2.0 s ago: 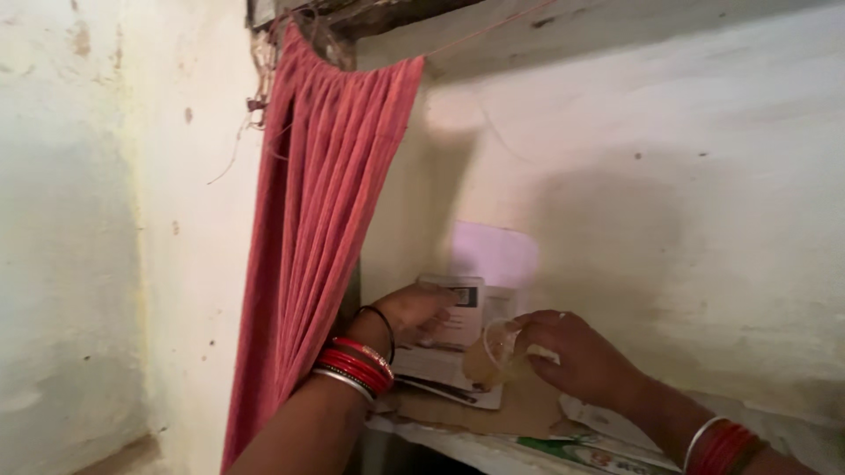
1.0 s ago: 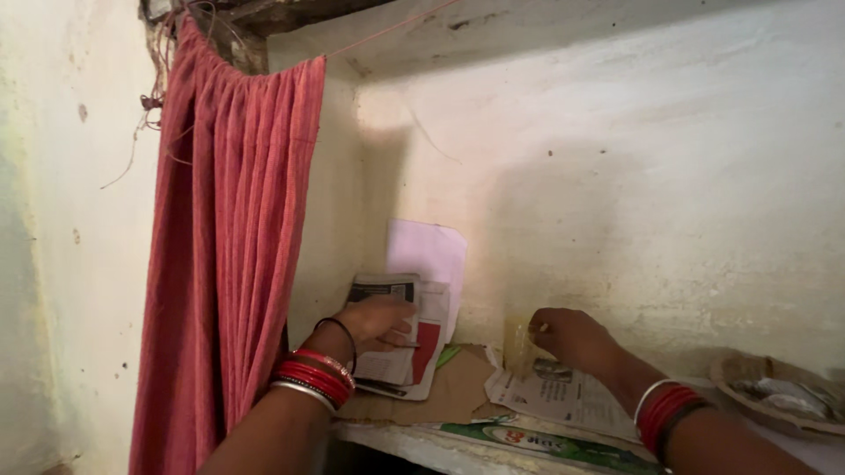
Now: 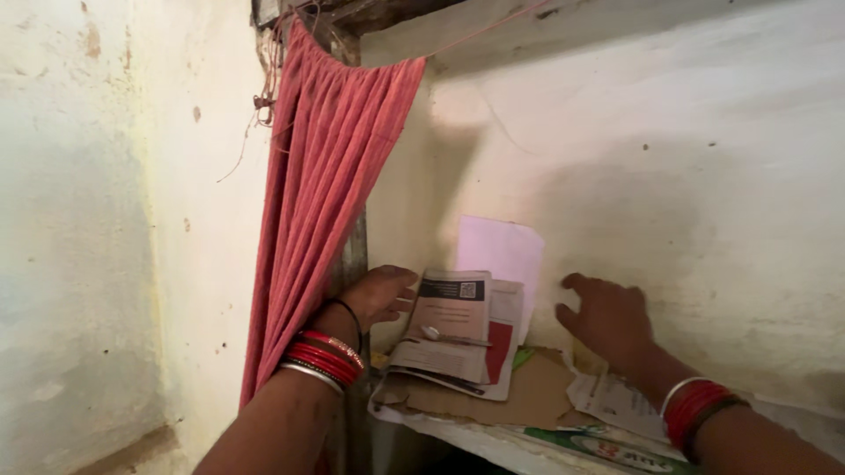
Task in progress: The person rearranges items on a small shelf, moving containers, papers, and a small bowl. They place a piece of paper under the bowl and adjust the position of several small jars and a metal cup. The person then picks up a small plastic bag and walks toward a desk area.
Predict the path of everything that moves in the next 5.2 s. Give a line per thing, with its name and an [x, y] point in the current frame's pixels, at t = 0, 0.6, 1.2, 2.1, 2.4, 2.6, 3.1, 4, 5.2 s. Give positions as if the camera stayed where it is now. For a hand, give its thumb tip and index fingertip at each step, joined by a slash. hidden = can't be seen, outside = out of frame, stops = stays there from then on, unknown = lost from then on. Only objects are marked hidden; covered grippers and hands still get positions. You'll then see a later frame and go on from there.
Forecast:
clear yellowish glass: [585, 356] [585, 356] [585, 356] [585, 356] [585, 356] [585, 356] [585, 356] [599, 345] outside
stack of folded newspapers: [453, 334] [449, 329] [451, 327] [469, 282] [469, 248] [487, 233] [489, 239] [546, 257] [668, 418]
steel spoon: [449, 338] [439, 337] [446, 341] [536, 222] [593, 221] [632, 220] [670, 329] [641, 370] outside
left hand: [414, 277]/[416, 281] [424, 321]/[421, 305] [421, 366]/[435, 356] [429, 273]/[423, 275] [428, 229]/[423, 231] [437, 222]/[435, 216] [443, 213]/[443, 206] [503, 222]/[501, 225] outside
right hand: [560, 312]/[567, 291] [473, 350]/[475, 349] [485, 365]/[492, 370] [562, 258]/[552, 256] [622, 252]/[609, 250] [661, 251]/[647, 249] [666, 294]/[652, 300] [627, 331]/[632, 326] outside

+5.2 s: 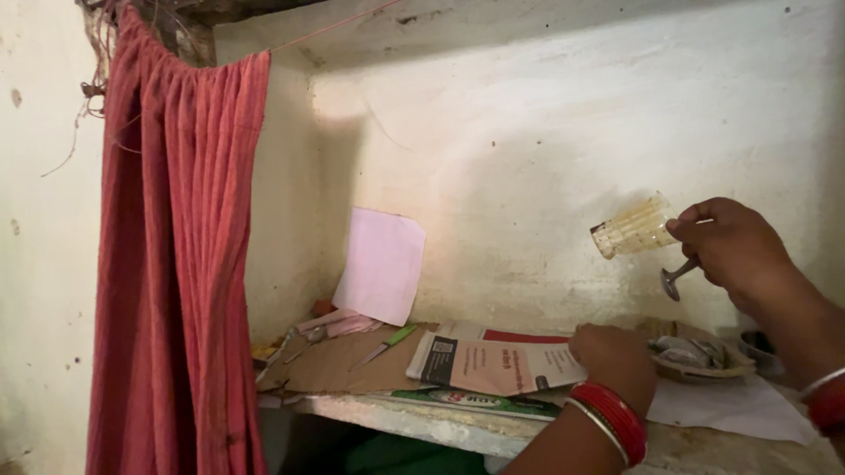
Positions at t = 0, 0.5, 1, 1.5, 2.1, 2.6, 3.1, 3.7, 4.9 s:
clear yellowish glass: [634, 228] [555, 280] [421, 312] [453, 283] [481, 268] [572, 231] [677, 227] [682, 219] [586, 265]
steel spoon: [677, 276] [599, 313] [454, 341] [482, 313] [509, 306] [612, 281] [701, 283] [705, 286] [680, 316]
second steel spoon: [306, 342] [306, 342] [319, 340] [330, 339] [415, 309] [499, 279] hidden hidden hidden
green-handled knife: [385, 344] [385, 344] [385, 344] [385, 344] [409, 332] [487, 280] [686, 317] [676, 333] [676, 333]
left hand: [634, 366]/[625, 366] [510, 308]/[497, 300] [321, 330]/[323, 333] [314, 343]/[314, 344] [401, 336]/[393, 339] [478, 294]/[468, 302] [659, 323]/[652, 325] [623, 265]/[616, 268] [606, 281]/[572, 254]
right hand: [669, 226]/[680, 228] [583, 268]/[590, 273] [437, 293]/[443, 292] [470, 272]/[480, 275] [503, 262]/[510, 264] [613, 236]/[612, 233] [713, 233]/[729, 233] [714, 229]/[728, 228] [709, 254]/[731, 272]

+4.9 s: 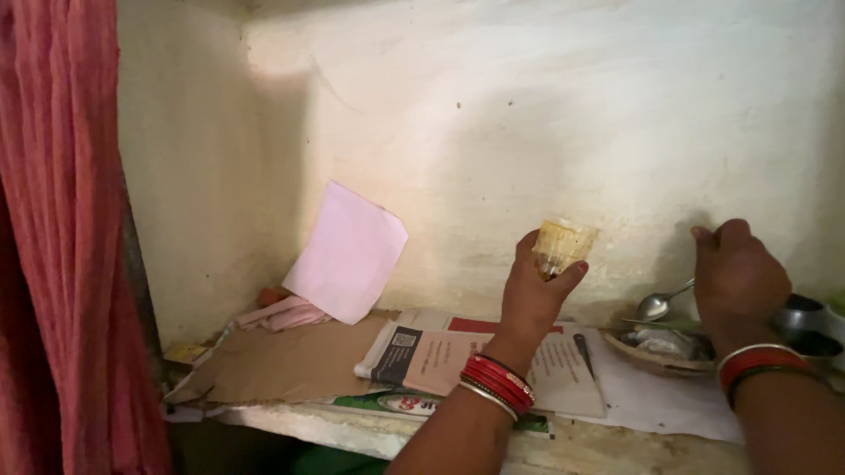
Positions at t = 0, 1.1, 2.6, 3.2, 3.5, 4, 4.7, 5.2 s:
clear yellowish glass: [561, 248] [555, 251] [200, 232] [211, 238] [230, 254] [241, 250] [210, 245] [207, 218]
steel spoon: [663, 302] [644, 326] hidden hidden hidden hidden hidden hidden
pale pink paper sheet: [346, 252] [346, 252] [347, 255] [326, 236] [366, 294] [500, 360] [406, 375] [349, 358]
left hand: [584, 266]/[547, 235] [577, 266]/[537, 241] [205, 248]/[205, 228] [197, 254]/[221, 238] [231, 271]/[238, 260] [239, 268]/[256, 258] [214, 258]/[216, 241] [203, 232]/[223, 224]
right hand: [696, 233]/[719, 252] [627, 242]/[637, 238] [362, 289]/[374, 288] [369, 249]/[370, 250] [429, 271]/[431, 268] [541, 315]/[542, 318] [411, 359]/[416, 338] [367, 345]/[372, 327]

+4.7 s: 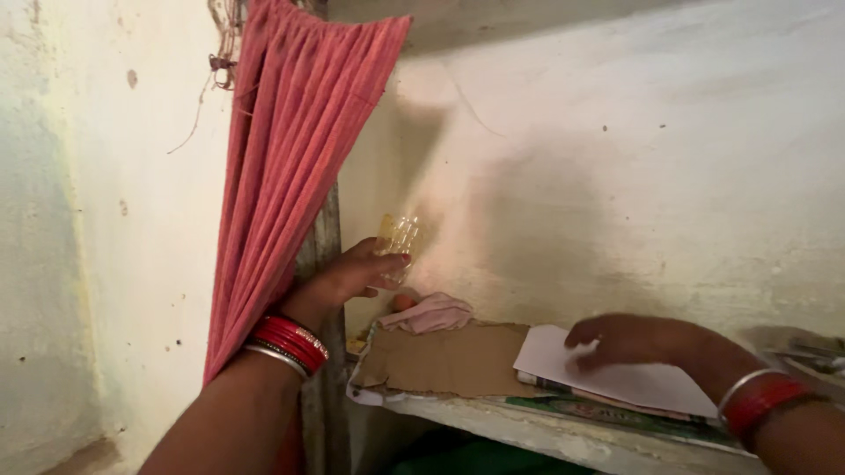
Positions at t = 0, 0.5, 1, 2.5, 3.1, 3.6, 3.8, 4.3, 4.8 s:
clear yellowish glass: [395, 247] [397, 223] [398, 221] [400, 221] [392, 237] [349, 175] [350, 181] [354, 185] [358, 179]
pale pink paper sheet: [614, 372] [593, 345] stops
pink cloth rag: [430, 314] [430, 314] [416, 314] [407, 365] [372, 301] [371, 235] [368, 237] [371, 240] [378, 235]
cardboard poster with tree drawing: [442, 360] [442, 360] [442, 360] [442, 360] [413, 370] [431, 272] [455, 232] [449, 260] [508, 200]
left hand: [408, 257]/[391, 245] [403, 234]/[401, 229] [400, 230]/[403, 230] [391, 230]/[407, 233] [381, 262]/[400, 261] [343, 189]/[365, 189] [342, 188]/[362, 190] [348, 194]/[368, 196] [351, 188]/[372, 188]
right hand: [578, 365]/[572, 347] [539, 346]/[531, 332] [445, 324]/[426, 298] [400, 343]/[402, 339] [423, 352]/[415, 314] [451, 259]/[451, 246] [493, 185]/[496, 187] [501, 218]/[509, 216] [562, 140]/[565, 139]

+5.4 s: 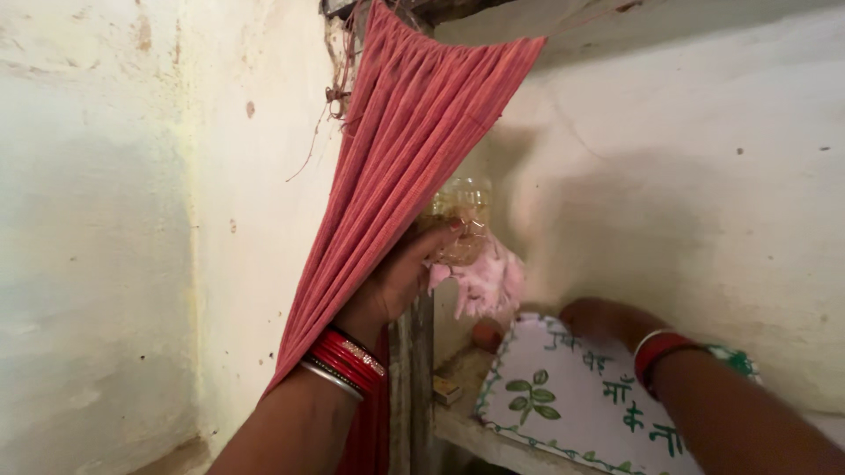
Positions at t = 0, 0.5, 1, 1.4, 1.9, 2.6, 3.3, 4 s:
clear yellowish glass: [461, 218] [461, 221] [464, 226] [462, 227] [476, 230] [594, 269] [586, 274] [595, 273]
pink cloth rag: [483, 280] [486, 285] [489, 288] [489, 288] [485, 293] [591, 332] [583, 336] [591, 337]
small orange clay lamps: [487, 334] [490, 332] [482, 332] [494, 336] [582, 311] [705, 399] [752, 413] [753, 420]
left hand: [453, 227]/[470, 225] [455, 232]/[478, 229] [462, 232]/[482, 228] [462, 234]/[478, 229] [477, 245]/[481, 241] [592, 281]/[591, 288] stops
right hand: [569, 326]/[566, 329] [502, 332]/[501, 330] [477, 339]/[479, 338] [478, 332]/[484, 329] [578, 308]/[591, 310] [704, 421]/[692, 404] [731, 405]/[708, 376] [721, 419]/[710, 398]

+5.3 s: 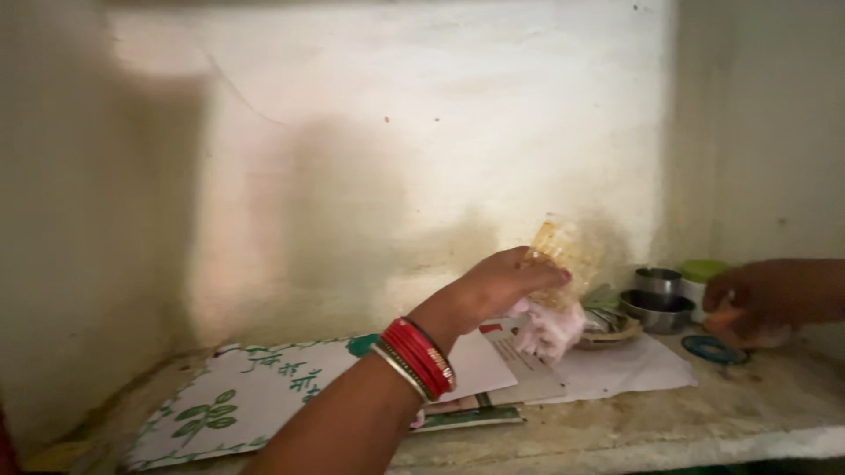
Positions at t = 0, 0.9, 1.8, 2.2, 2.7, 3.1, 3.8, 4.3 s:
clear yellowish glass: [561, 259] [669, 288] [498, 244] [233, 206] [113, 242] [102, 252] [233, 267] [377, 256]
pink cloth rag: [549, 326] [655, 354] [495, 316] [245, 278] [88, 326] [73, 333] [216, 343] [351, 325]
yellow matchbox: [48, 463] [48, 463] [48, 463] [48, 463] [48, 463] [40, 453] [368, 322] [559, 289]
left hand: [566, 273]/[550, 266] [675, 300]/[669, 310] [494, 260]/[494, 264] [226, 221]/[248, 230] [95, 264]/[109, 257] [88, 277]/[98, 264] [225, 292]/[228, 287] [365, 281]/[363, 271]
right hand: [727, 333]/[712, 313] [788, 336]/[793, 338] [715, 319]/[710, 293] [468, 338]/[485, 322] [190, 427]/[211, 405] outside/[69, 433] [369, 328]/[390, 309] [567, 290]/[580, 287]

